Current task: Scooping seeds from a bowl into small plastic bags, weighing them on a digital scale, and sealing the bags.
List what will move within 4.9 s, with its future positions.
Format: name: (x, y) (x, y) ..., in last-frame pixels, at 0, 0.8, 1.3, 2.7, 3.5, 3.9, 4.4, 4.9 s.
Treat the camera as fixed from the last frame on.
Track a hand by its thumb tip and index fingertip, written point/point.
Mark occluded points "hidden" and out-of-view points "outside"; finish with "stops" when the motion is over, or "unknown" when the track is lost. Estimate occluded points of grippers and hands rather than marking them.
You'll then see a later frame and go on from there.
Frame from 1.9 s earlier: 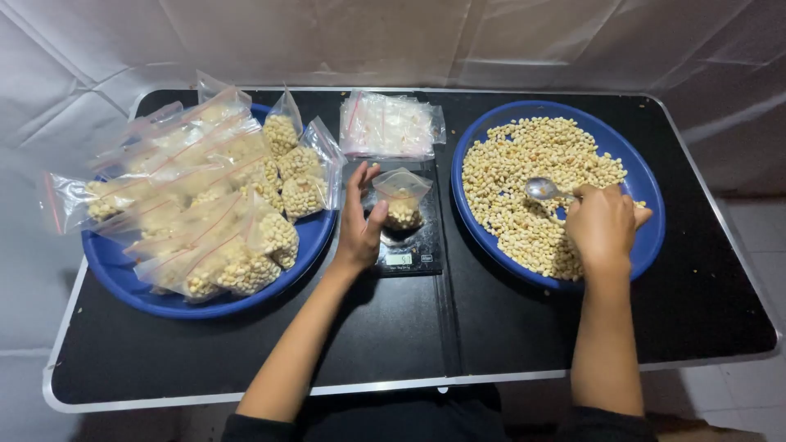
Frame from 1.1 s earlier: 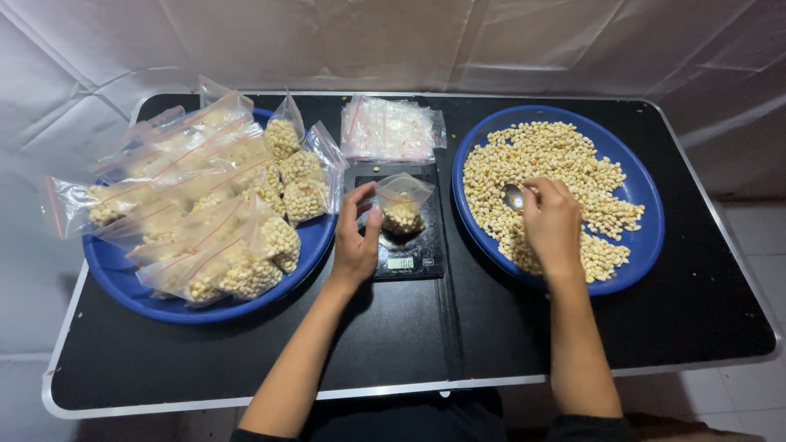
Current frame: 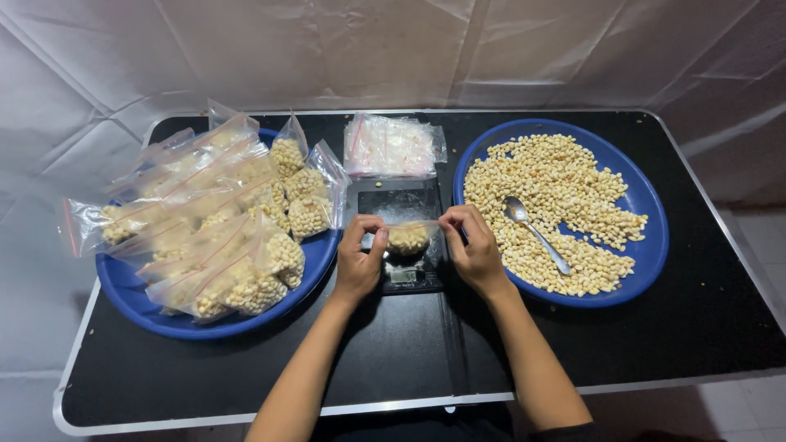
small clear zip bag of seeds: (408, 237) (411, 245) (410, 251) (410, 245) (400, 245) (365, 219) (311, 226) (306, 231)
left hand: (386, 228)/(385, 229) (401, 242)/(399, 240) (409, 247)/(404, 247) (391, 238)/(387, 241) (386, 232)/(384, 232) (403, 295)/(397, 276) (405, 295)/(402, 285) (411, 295)/(405, 285)
right hand: (442, 221)/(442, 223) (425, 241)/(428, 236) (411, 251)/(414, 247) (444, 235)/(445, 233) (423, 237)/(420, 235) (399, 211)/(395, 214) (336, 222)/(337, 229) (337, 231)/(343, 237)

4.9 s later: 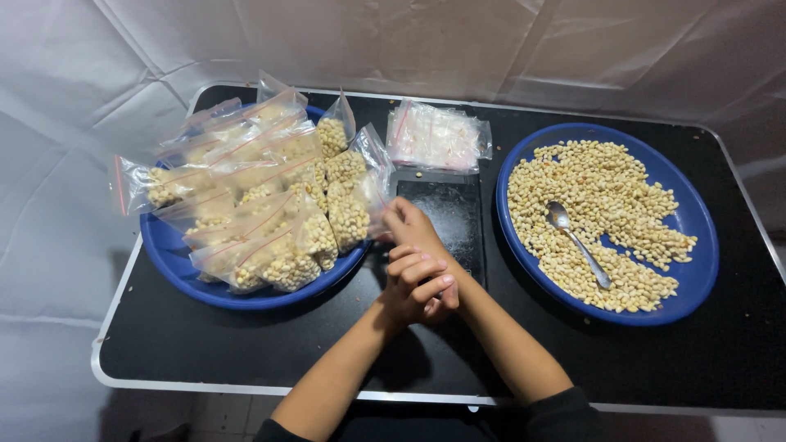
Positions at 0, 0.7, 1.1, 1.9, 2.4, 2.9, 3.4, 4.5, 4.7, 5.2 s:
small clear zip bag of seeds: (356, 214) (357, 217) (374, 213) stops
small clear zip bag: hidden hidden (441, 138) (478, 176) (493, 164) (474, 134) (465, 124) (482, 146) (479, 150) (489, 121)
left hand: (455, 290)/(451, 279) (451, 283)/(449, 278) (455, 278)/(454, 273) (458, 230)/(458, 214) (480, 154)/(484, 156) (479, 148)/(487, 146) (488, 166)/(489, 164) (475, 145)/(474, 148) (477, 144)/(473, 148) (476, 148)/(475, 158)
right hand: (379, 216)/(383, 223) (353, 232)/(347, 216) (451, 166)/(449, 129) (509, 168)/(489, 158) (525, 152)/(521, 137) (485, 151)/(481, 135) (489, 159)/(487, 145) (521, 139)/(515, 138) (501, 146)/(497, 143) (503, 148)/(498, 150)

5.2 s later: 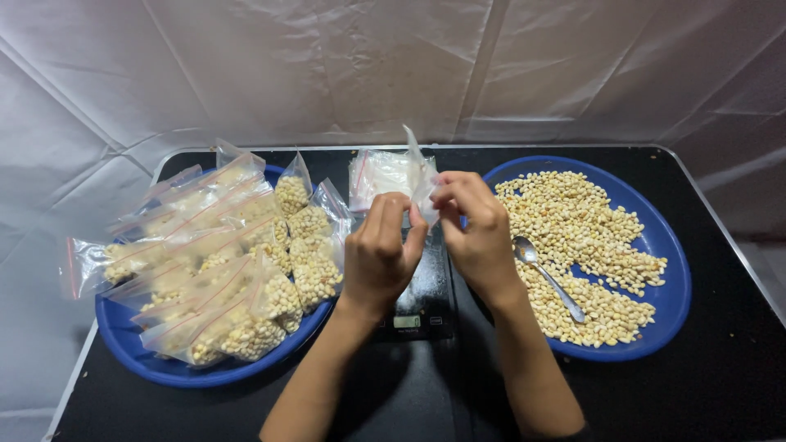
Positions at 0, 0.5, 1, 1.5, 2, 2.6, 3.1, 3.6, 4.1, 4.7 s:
small clear zip bag: (420, 179) (407, 162) (403, 177) (395, 185) (418, 198) (410, 196) (416, 193) (417, 194) (410, 200) (402, 212)
left hand: (410, 206)/(409, 216) (407, 209)/(396, 192) (402, 210)/(394, 202) (394, 198)/(391, 196) (371, 184)/(346, 161) (362, 180)/(366, 191) (370, 181)/(369, 190) (367, 183)/(366, 166) (357, 173)/(360, 177) (441, 254)/(434, 175)
right hand: (441, 202)/(433, 205) (417, 205)/(412, 203) (411, 200)/(430, 181) (419, 195)/(426, 188) (429, 192)/(440, 185) (435, 214)/(447, 193) (454, 192)/(454, 185) (468, 190)/(462, 193) (459, 196)/(456, 199) (424, 224)/(425, 205)

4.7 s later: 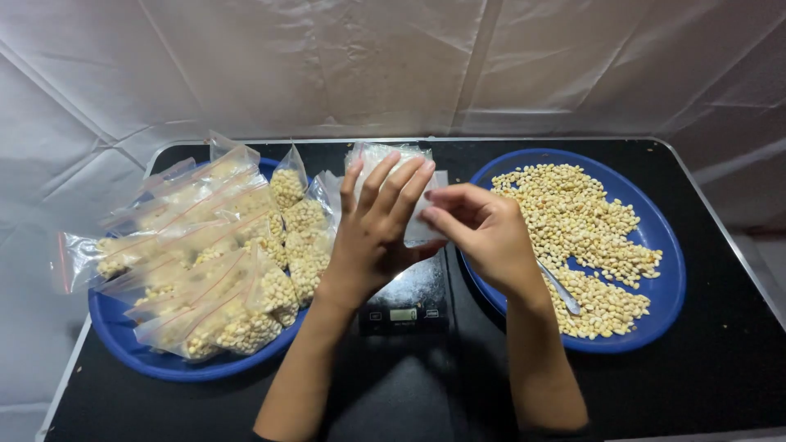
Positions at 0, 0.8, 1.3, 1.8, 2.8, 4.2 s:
metal spoon: (547, 275) (544, 264) (542, 254) (590, 233) (548, 235) (445, 224)
small clear zip bag: (399, 203) (402, 206) (408, 217) (403, 220) (422, 230) (417, 239)
left hand: (439, 245)/(432, 164) (434, 219)/(398, 163) (436, 226)/(396, 169) (432, 229)/(393, 170) (447, 239)/(423, 191) (449, 246)/(414, 195)
right hand: (422, 215)/(422, 195) (547, 254)/(548, 253) (544, 259)/(547, 263) (592, 231)/(587, 233) (545, 237)/(545, 234) (450, 223)/(455, 224)

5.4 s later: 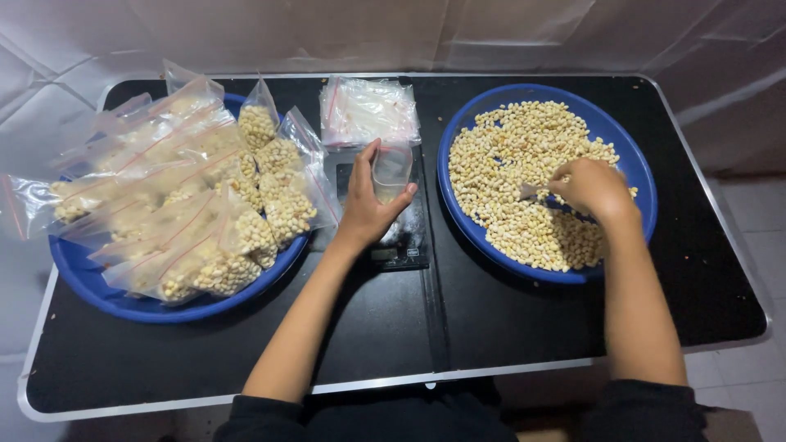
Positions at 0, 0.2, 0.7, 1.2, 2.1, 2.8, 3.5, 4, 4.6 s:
metal spoon: (553, 187) (528, 183) (530, 173) (527, 160) (414, 165) (557, 207) (520, 183) (530, 178) (549, 172)
small clear zip bag: (392, 177) (394, 174) (408, 173) (415, 174) (392, 188) (390, 183) (389, 183) (403, 179) (419, 176)
left hand: (417, 189)/(378, 141) (419, 190)/(383, 141) (430, 186)/(399, 139) (437, 187)/(408, 141) (424, 193)/(388, 142) (421, 203)/(376, 148) (418, 200)/(375, 148) (431, 194)/(395, 146) (445, 191)/(415, 143)
right hand: (550, 181)/(554, 179) (512, 180)/(514, 178) (533, 170)/(536, 171) (526, 161)/(525, 158) (410, 159)/(409, 158) (565, 195)/(571, 204) (505, 177)/(508, 180) (532, 176)/(534, 180) (548, 173)/(550, 176)

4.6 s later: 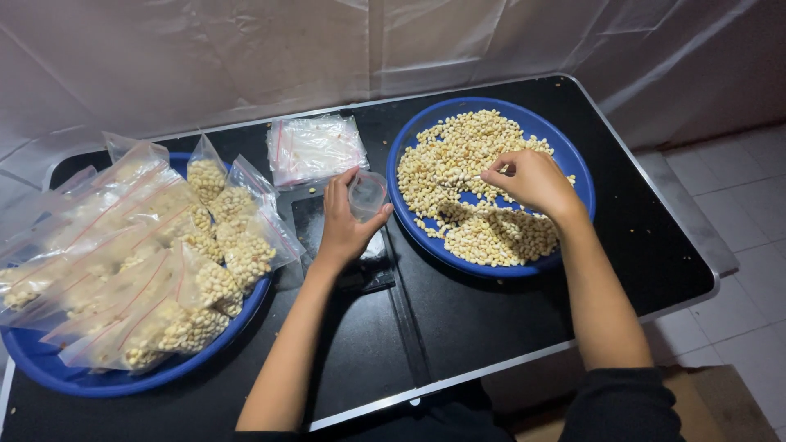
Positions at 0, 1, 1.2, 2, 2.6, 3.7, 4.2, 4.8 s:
metal spoon: (485, 176) (409, 170) (387, 183) (468, 227) (442, 183) (479, 191) (486, 183) (477, 181)
small clear zip bag: (367, 200) (369, 200) (364, 200) (352, 207) (349, 208) (353, 210) (353, 209) (364, 205)
left hand: (393, 210)/(358, 170) (395, 210)/(358, 168) (393, 207)/(356, 167) (380, 218)/(341, 180) (377, 219)/(338, 181) (380, 221)/(343, 184) (380, 222)/(341, 182) (391, 219)/(354, 177)
right hand: (484, 177)/(488, 179) (414, 169)/(422, 168) (382, 178)/(386, 179) (471, 223)/(475, 229) (447, 185)/(451, 200) (477, 194)/(480, 205) (489, 184)/(493, 188) (486, 177)/(485, 181)

